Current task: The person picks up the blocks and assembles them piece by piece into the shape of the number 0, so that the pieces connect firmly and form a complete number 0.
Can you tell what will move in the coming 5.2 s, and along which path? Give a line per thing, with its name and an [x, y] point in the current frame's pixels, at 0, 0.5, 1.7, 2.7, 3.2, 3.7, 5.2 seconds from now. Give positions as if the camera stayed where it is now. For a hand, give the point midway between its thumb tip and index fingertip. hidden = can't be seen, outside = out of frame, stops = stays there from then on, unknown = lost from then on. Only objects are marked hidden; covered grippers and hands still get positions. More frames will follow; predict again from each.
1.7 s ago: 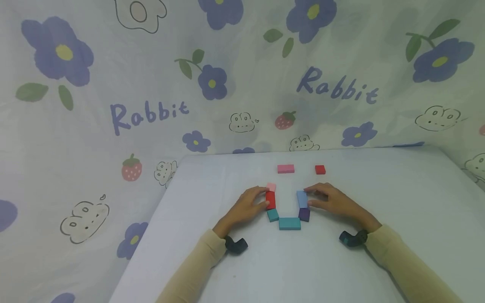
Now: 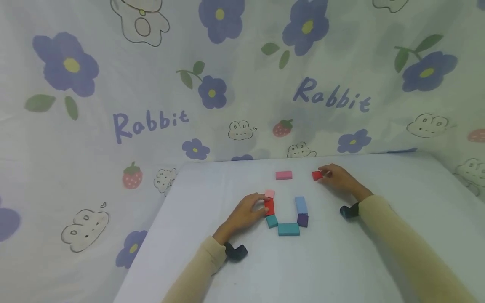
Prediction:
small red square block: [318, 175] [318, 176] [299, 185] [296, 192] stops
right hand: [313, 176] [313, 176] [294, 187] [290, 191] [290, 190] [290, 192] [285, 181]

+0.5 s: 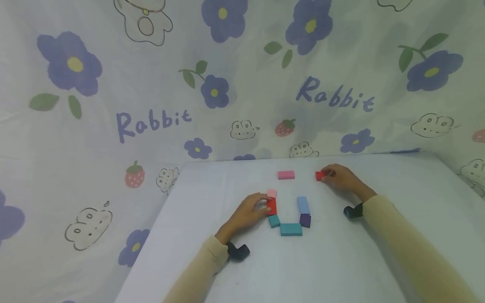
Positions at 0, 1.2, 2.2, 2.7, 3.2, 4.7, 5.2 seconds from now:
small red square block: [321, 176] [302, 185] [298, 192] stops
right hand: [316, 176] [296, 186] [292, 191] [292, 190] [292, 191] [287, 180] [278, 173]

